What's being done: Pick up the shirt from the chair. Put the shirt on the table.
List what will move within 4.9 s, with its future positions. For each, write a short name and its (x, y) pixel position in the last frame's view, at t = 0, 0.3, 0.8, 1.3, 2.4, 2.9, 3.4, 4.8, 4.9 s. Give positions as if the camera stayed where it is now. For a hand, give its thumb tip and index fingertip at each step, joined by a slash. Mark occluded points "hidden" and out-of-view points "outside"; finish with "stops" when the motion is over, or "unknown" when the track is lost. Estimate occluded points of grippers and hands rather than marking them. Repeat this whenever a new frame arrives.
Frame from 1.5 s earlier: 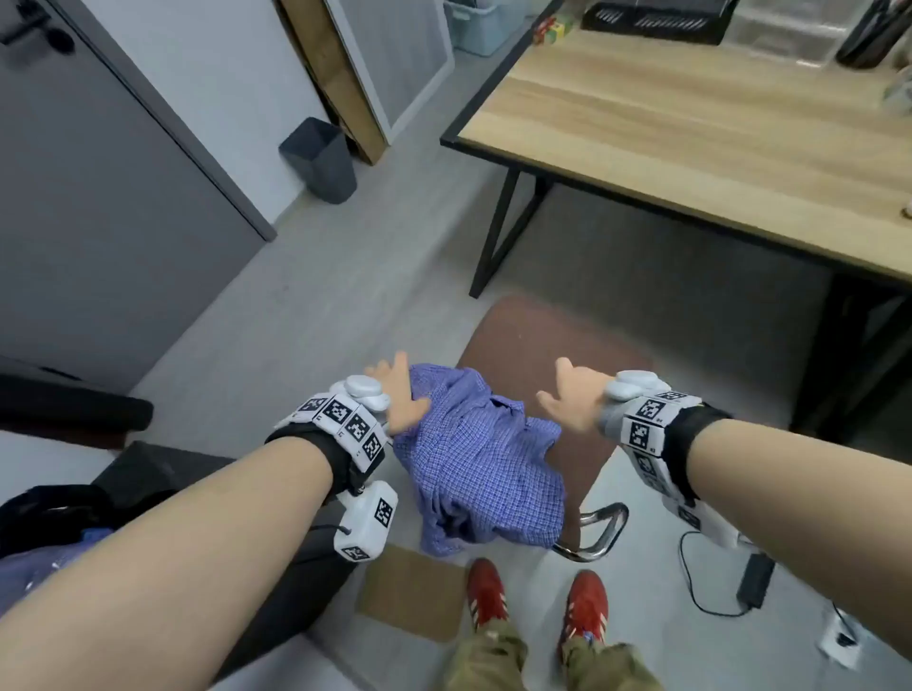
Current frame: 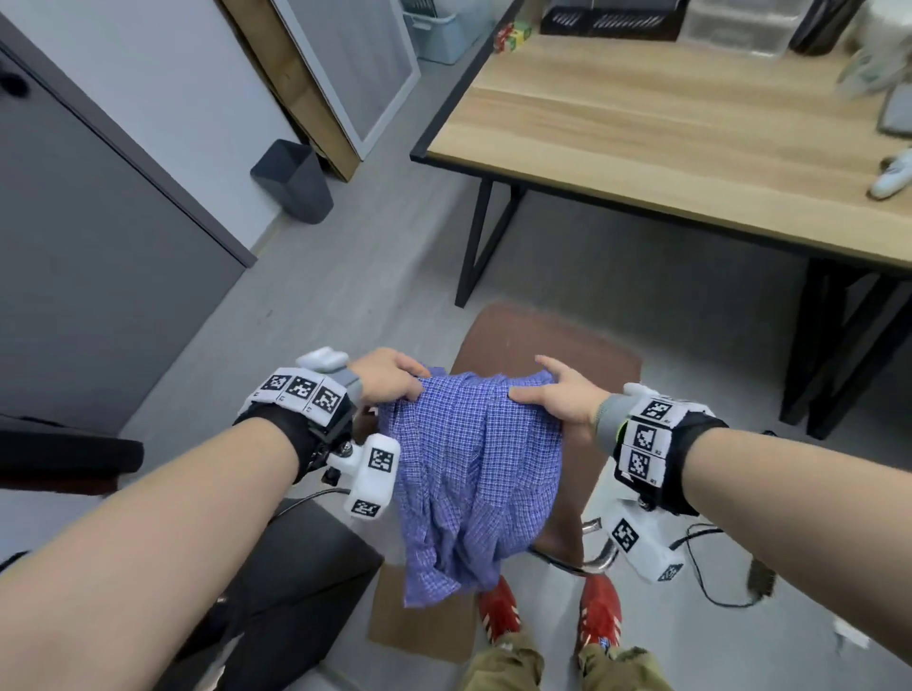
blue checked shirt: (467, 473) (457, 437) (470, 355) (536, 277) (676, 319) (641, 301) (598, 170) (719, 127) (723, 123)
left hand: (414, 396)/(434, 384) (409, 378)/(407, 355) (413, 260)/(411, 240) (489, 181)/(486, 116) (655, 263)/(585, 152) (641, 184)/(637, 153) (628, 2)/outside (646, 115)/(618, 116) (646, 110)/(610, 112)
right hand: (504, 395)/(531, 361) (520, 385)/(518, 341) (519, 234)/(523, 228) (537, 110)/(567, 137) (653, 241)/(626, 196) (640, 263)/(617, 226) (594, 168)/(578, 146) (692, 164)/(691, 108) (690, 161)/(690, 107)

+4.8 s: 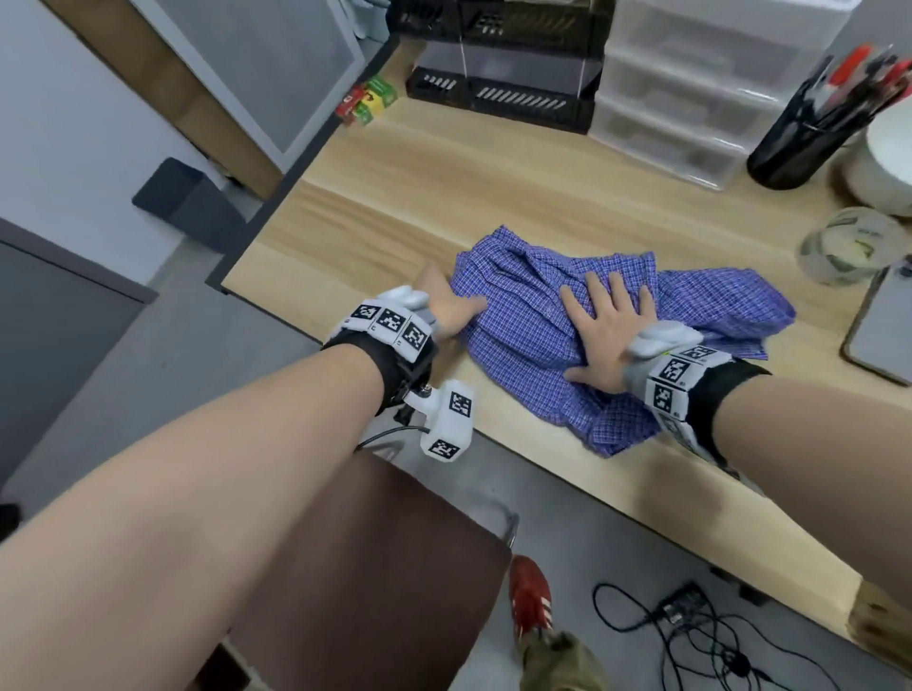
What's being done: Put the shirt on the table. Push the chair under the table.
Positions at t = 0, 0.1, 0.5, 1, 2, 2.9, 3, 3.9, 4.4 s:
brown chair with chrome frame: (363, 606) (363, 606) (363, 606) (363, 606) (376, 577) (413, 532) (417, 523) (472, 438) (489, 418)
left hand: (487, 302)/(454, 290) (483, 300)/(443, 283) (424, 329)/(397, 326) (184, 484)/(156, 513) outside outside outside (214, 579)/(242, 555) (293, 425)/(303, 443)
right hand: (556, 373)/(568, 280) (557, 365)/(569, 277) (545, 381)/(568, 276) (383, 462)/(391, 407) outside outside outside outside/(433, 670) (512, 564)/(491, 543)

